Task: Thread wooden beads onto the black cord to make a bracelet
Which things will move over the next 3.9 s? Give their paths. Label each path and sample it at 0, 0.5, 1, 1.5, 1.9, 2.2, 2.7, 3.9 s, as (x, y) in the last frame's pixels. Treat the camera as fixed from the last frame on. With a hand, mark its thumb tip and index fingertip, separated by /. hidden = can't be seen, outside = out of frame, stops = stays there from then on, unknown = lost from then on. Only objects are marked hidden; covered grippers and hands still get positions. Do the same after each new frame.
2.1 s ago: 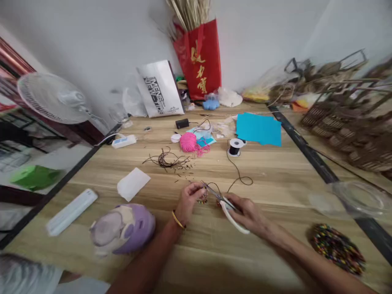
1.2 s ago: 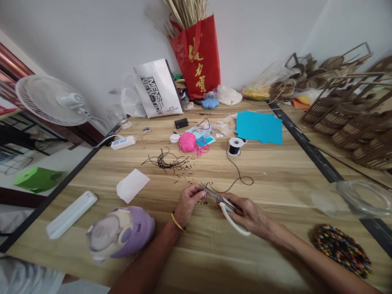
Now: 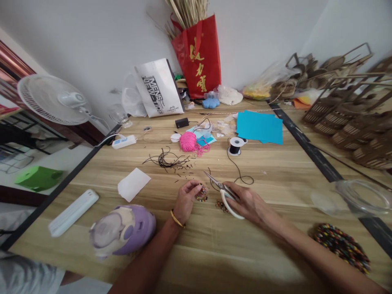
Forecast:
white-handled scissors: (224, 194) (211, 179) (203, 168) (207, 168) stops
multicolored wooden bead bracelet: (202, 195) (210, 211) (211, 210) (211, 203) stops
left hand: (203, 187)/(201, 186) (213, 208)/(211, 207) (214, 205)/(211, 203) (213, 201)/(209, 198) (211, 200)/(207, 198) (211, 199)/(208, 196) (210, 197)/(210, 197) (212, 198)/(212, 198)
right hand: (225, 198)/(221, 190) (215, 178)/(207, 175) (214, 173)/(211, 172) (233, 175)/(229, 177) (211, 202)/(209, 199) (212, 199)/(212, 198) (215, 194)/(215, 195) (213, 193)/(212, 195)

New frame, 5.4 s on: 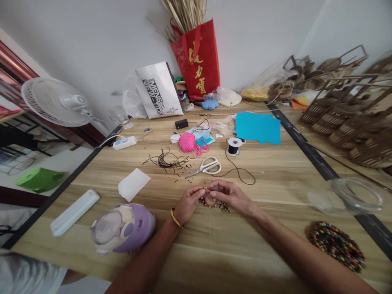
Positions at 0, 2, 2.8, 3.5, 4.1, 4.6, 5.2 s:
left hand: (205, 191)/(209, 194) (203, 188)/(205, 194) (210, 197)/(211, 193) (210, 196)/(213, 200) (210, 199)/(211, 196) (208, 193)/(211, 191) (209, 198)/(213, 195)

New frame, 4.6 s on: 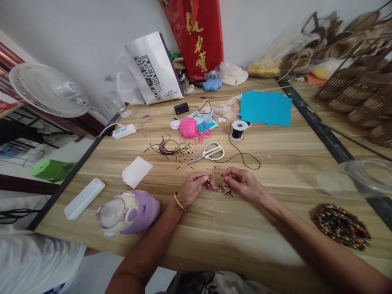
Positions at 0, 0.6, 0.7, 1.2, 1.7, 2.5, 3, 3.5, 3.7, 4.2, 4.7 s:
multicolored wooden bead bracelet: (216, 182) (214, 187) (213, 187) (219, 184) (224, 195) (343, 221) hidden hidden hidden hidden hidden
left hand: (210, 178)/(214, 177) (212, 183)/(215, 181) (213, 184)/(216, 181) (217, 189)/(216, 186) (227, 201)/(223, 203) (225, 196)/(227, 196) (220, 185)/(218, 190) (220, 189)/(225, 184) (222, 193)/(228, 185) (219, 186)/(225, 181) (213, 171)/(216, 171)
right hand: (224, 180)/(221, 179) (219, 184)/(216, 190) (218, 186)/(217, 189) (221, 180)/(220, 181) (229, 200)/(225, 199) (359, 234)/(361, 232) (274, 208)/(271, 193) (235, 188)/(232, 189) (232, 186)/(231, 188) (237, 185)/(234, 188) (243, 191)/(242, 192)

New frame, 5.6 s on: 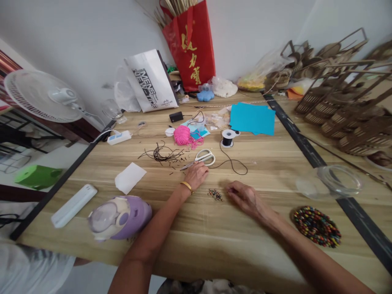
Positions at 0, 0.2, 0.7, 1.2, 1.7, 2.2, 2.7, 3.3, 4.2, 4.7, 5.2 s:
left hand: (208, 171)/(208, 175) (207, 171)/(208, 175) (183, 159)/(182, 159) (179, 161)/(184, 158) (200, 178)/(208, 174) (202, 180)/(208, 176) (200, 188)/(197, 173) (192, 189)/(181, 174) (187, 178)/(176, 166) (189, 176)/(179, 163) (198, 185)/(200, 187)
right hand: (231, 193)/(228, 195) (230, 191)/(226, 194) (213, 189)/(215, 193) (202, 181)/(195, 170) (209, 212)/(201, 192) (210, 214)/(204, 190) unknown

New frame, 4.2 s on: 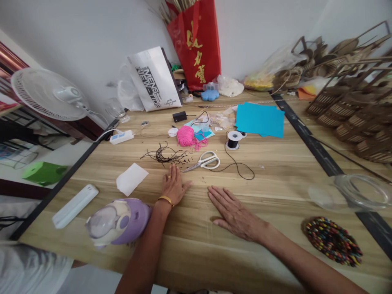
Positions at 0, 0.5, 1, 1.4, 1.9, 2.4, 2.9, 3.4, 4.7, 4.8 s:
left hand: (190, 181)/(178, 168) (193, 179)/(182, 165) (202, 190)/(204, 192) (213, 195)/(213, 199) (188, 165)/(186, 169) (205, 186)/(209, 192) (214, 195)/(218, 193) (210, 194)/(206, 206) (205, 200)/(205, 185) (207, 200)/(208, 185)
right hand: (214, 220)/(208, 196) (214, 221)/(209, 195) (224, 213)/(222, 187) (227, 219)/(228, 192) (227, 214)/(226, 188) (212, 208)/(208, 183) (220, 198)/(215, 179) (217, 207)/(209, 196) stops

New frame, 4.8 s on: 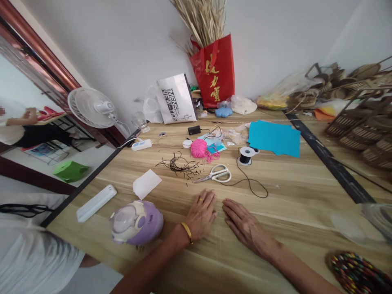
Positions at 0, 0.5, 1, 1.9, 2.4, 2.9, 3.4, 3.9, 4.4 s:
left hand: (217, 213)/(218, 198) (219, 213)/(219, 196) (215, 206)/(218, 208) (240, 242)/(249, 236) (218, 201)/(221, 203) (220, 204)/(223, 207) (221, 205)/(223, 207) (222, 207)/(224, 208) (223, 209)/(224, 210)
right hand: (229, 221)/(220, 208) (228, 221)/(221, 209) (229, 221)/(222, 206) (247, 201)/(242, 184) (228, 229)/(221, 208) (227, 236)/(222, 211) stops

